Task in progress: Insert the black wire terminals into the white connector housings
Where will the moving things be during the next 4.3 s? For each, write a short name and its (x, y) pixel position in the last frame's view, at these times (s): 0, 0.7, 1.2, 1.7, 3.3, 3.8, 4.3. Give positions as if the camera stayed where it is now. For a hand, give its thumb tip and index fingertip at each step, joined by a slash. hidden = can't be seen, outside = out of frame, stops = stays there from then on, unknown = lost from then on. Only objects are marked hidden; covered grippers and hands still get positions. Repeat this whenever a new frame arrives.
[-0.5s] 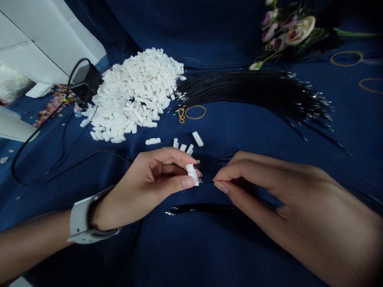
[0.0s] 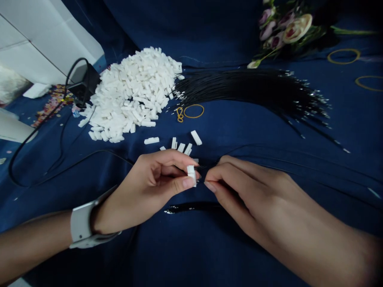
black wire with metal terminal: hidden (198, 209) (208, 186) (207, 186) hidden hidden hidden
black wire with metal terminal: hidden hidden hidden hidden (200, 209) (220, 186) (216, 185)
right hand: (223, 182)/(211, 196) (216, 209)/(213, 224) (225, 179)/(214, 194) (223, 179)/(211, 192) (218, 210)/(209, 216) (242, 182)/(237, 197) (238, 176)/(235, 197)

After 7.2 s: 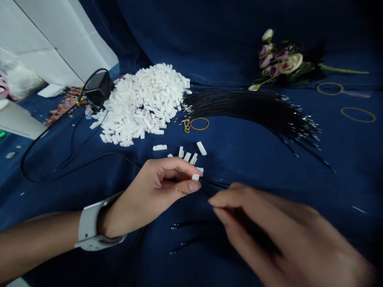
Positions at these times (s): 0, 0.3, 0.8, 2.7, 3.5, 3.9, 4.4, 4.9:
white connector housing: (196, 179) (194, 177) (193, 177) (196, 182) (196, 182) (196, 182) (196, 185) (197, 188)
black wire with metal terminal: (209, 205) (219, 182) (219, 181) hidden hidden hidden hidden hidden
black wire with metal terminal: hidden hidden hidden hidden (223, 186) (222, 186) (215, 187) (210, 190)
left hand: (205, 185)/(202, 179) (205, 182)/(202, 174) (202, 178)/(201, 173) (204, 188)/(200, 183) (204, 185)/(199, 180) (204, 185)/(199, 181) (205, 188)/(201, 185) (205, 190)/(205, 189)
right hand: (230, 201)/(214, 205) (227, 182)/(223, 191) (230, 180)/(226, 189) unknown

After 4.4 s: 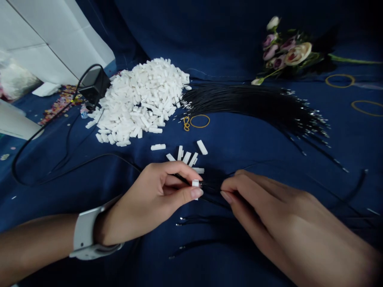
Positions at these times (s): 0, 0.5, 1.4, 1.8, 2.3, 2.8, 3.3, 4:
black wire with metal terminal: (217, 189) (211, 192) (212, 195) (209, 194) (206, 193) hidden hidden hidden
left hand: (206, 191)/(202, 187) (205, 193)/(206, 191) (203, 196)/(204, 190) (204, 195)/(204, 191) (203, 196)/(206, 196) (203, 192)/(201, 187) (204, 192)/(201, 187) (206, 192)/(203, 184)
right hand: (235, 191)/(225, 196) (232, 197)/(215, 201) (226, 195)/(226, 216) unknown

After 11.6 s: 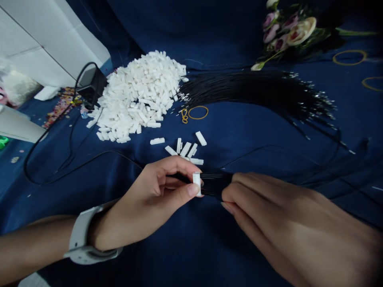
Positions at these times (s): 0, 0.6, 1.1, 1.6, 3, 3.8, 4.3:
left hand: (205, 183)/(202, 178) (206, 183)/(203, 175) (206, 186)/(201, 177) (208, 189)/(203, 181) (213, 194)/(205, 185) (205, 188)/(203, 180) (209, 189)/(207, 180)

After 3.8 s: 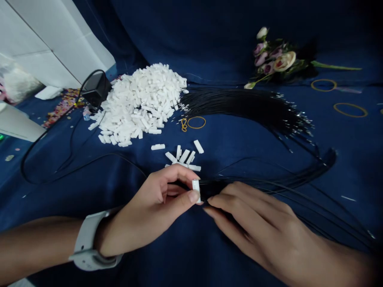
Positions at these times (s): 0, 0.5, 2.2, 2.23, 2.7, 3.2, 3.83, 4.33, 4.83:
left hand: (202, 192)/(200, 185) (205, 193)/(204, 185) (157, 129)/(160, 125) (153, 122)/(154, 118) (156, 85)/(153, 75) unknown
right hand: (219, 208)/(211, 212) (224, 209)/(218, 227) unknown

